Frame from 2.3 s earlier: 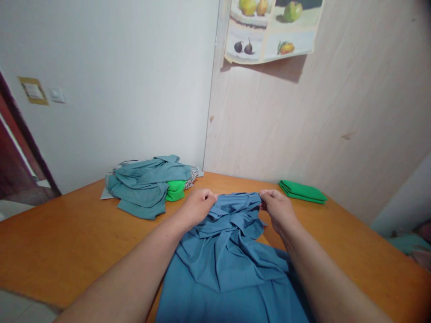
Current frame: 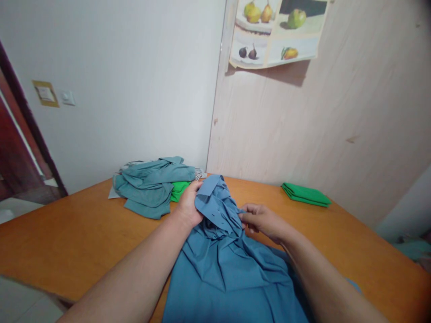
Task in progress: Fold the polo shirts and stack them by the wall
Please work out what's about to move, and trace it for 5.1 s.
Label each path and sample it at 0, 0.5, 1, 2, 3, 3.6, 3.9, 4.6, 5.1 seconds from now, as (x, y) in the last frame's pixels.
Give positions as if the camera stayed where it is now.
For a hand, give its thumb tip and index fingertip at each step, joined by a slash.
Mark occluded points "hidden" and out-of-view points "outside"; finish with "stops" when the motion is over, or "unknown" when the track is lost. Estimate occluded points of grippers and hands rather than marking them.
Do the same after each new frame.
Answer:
blue polo shirt: (234, 266) (238, 267) (241, 266) (238, 258) (235, 264) (236, 261) (235, 257) (235, 264) (238, 261)
left hand: (209, 183)/(214, 185) (205, 179)/(210, 184) (207, 185)/(206, 189) (196, 177)/(196, 179) (216, 207)/(216, 210) (206, 197)/(207, 199) (192, 178)/(192, 179) (212, 215)/(213, 212) (231, 225)/(219, 231)
right hand: (239, 215)/(241, 218) (300, 185)/(304, 185) (296, 188)/(301, 185) (277, 193)/(280, 198) (262, 192)/(260, 198) (266, 195)/(266, 198) unknown

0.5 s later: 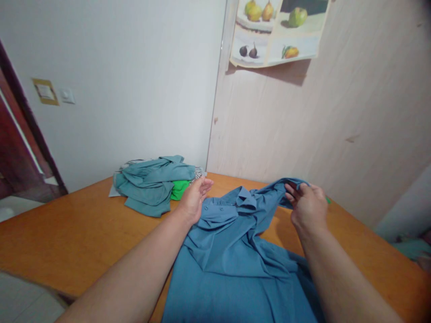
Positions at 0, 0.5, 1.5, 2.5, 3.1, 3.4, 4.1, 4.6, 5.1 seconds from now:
blue polo shirt: (237, 265) (240, 264) (238, 256) (235, 262) (235, 259) (235, 255) (235, 261) (238, 259) (237, 258)
left hand: (205, 178)/(210, 183) (207, 184)/(206, 188) (196, 176)/(197, 178) (216, 206)/(216, 208) (206, 196)/(207, 197) (192, 177)/(193, 177) (212, 214)/(213, 211) (231, 224)/(218, 229) (215, 199)/(210, 208)
right hand: (300, 184)/(303, 184) (296, 187)/(300, 184) (277, 192)/(279, 197) (262, 191)/(260, 197) (266, 194)/(266, 197) unknown

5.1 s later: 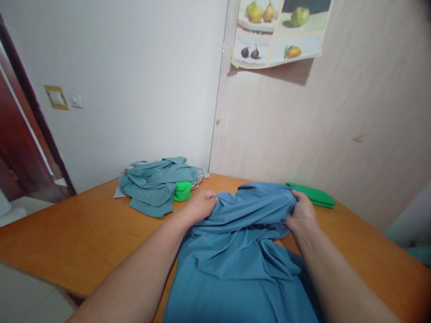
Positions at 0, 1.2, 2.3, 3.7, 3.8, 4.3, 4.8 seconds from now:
blue polo shirt: (239, 260) (238, 262) (239, 260) (260, 275) (258, 280) (251, 277) (246, 259)
left hand: (217, 201)/(212, 209) (206, 186)/(206, 186) (225, 198)/(217, 178) (244, 232)/(239, 218) (241, 237)/(236, 217) (217, 243)/(214, 223) (230, 202)/(228, 205)
right hand: (289, 192)/(287, 191) (275, 198)/(272, 198) (277, 186)/(274, 180) (285, 247)/(283, 239) (286, 257)/(285, 244) (290, 278)/(288, 280) (265, 222)/(266, 229)

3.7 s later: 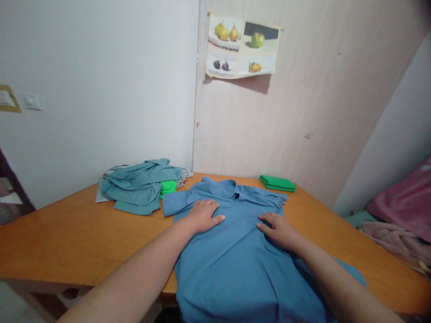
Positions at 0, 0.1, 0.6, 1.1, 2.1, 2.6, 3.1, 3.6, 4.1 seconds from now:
blue polo shirt: (239, 249) (238, 254) (231, 250) (228, 239) (216, 217) stops
left hand: (224, 218)/(220, 208) (223, 221)/(218, 208) (202, 229)/(199, 214) (213, 195)/(211, 198) (206, 187)/(205, 190) (204, 187)/(200, 189) (202, 179)/(201, 182) (200, 179)/(199, 179) (195, 173)/(195, 173)
right hand: (257, 224)/(257, 219) (258, 232)/(258, 223) (258, 242)/(258, 246) (241, 206)/(241, 212) (216, 185)/(218, 188) (209, 188)/(208, 190) (222, 185)/(222, 188) (227, 180)/(229, 182) (227, 178)/(227, 181)

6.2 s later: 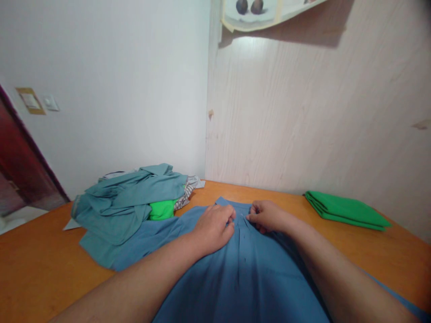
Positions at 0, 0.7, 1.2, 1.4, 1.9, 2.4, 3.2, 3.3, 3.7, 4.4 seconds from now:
blue polo shirt: (242, 274) (243, 274) (245, 279) (247, 289) (253, 318) outside outside outside outside outside
left hand: (231, 227)/(235, 223) (238, 232)/(244, 218) (246, 251)/(244, 225) (247, 249)/(243, 224) (244, 258)/(239, 232) (228, 269)/(234, 270) (235, 278)/(242, 278) (238, 279)/(244, 278) (235, 273)/(242, 270) (250, 283)/(247, 272)
right hand: (248, 219)/(253, 220) (249, 220)/(252, 219) (256, 209)/(257, 207) (264, 212)/(264, 210) (291, 273)/(289, 249) (262, 253)/(261, 261) (260, 277)/(259, 278) (259, 278)/(258, 278) (258, 278)/(256, 278) (249, 269)/(262, 283)

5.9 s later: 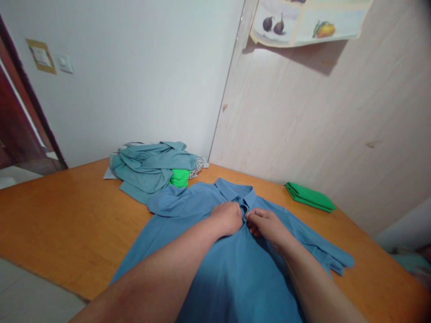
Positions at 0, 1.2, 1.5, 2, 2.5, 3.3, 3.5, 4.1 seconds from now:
left hand: (238, 218)/(239, 221) (244, 216)/(241, 216) (239, 215)/(238, 214) (241, 216)/(237, 209) (239, 220)/(239, 211) (235, 213)/(236, 206) (236, 213)/(242, 206) (233, 211)/(240, 208)
right hand: (247, 216)/(247, 222) (246, 220)/(246, 222) (244, 220)/(245, 220) (243, 221)/(245, 220) (245, 218)/(246, 222) (257, 215)/(257, 210) (252, 213)/(246, 209) (246, 215)/(241, 209)

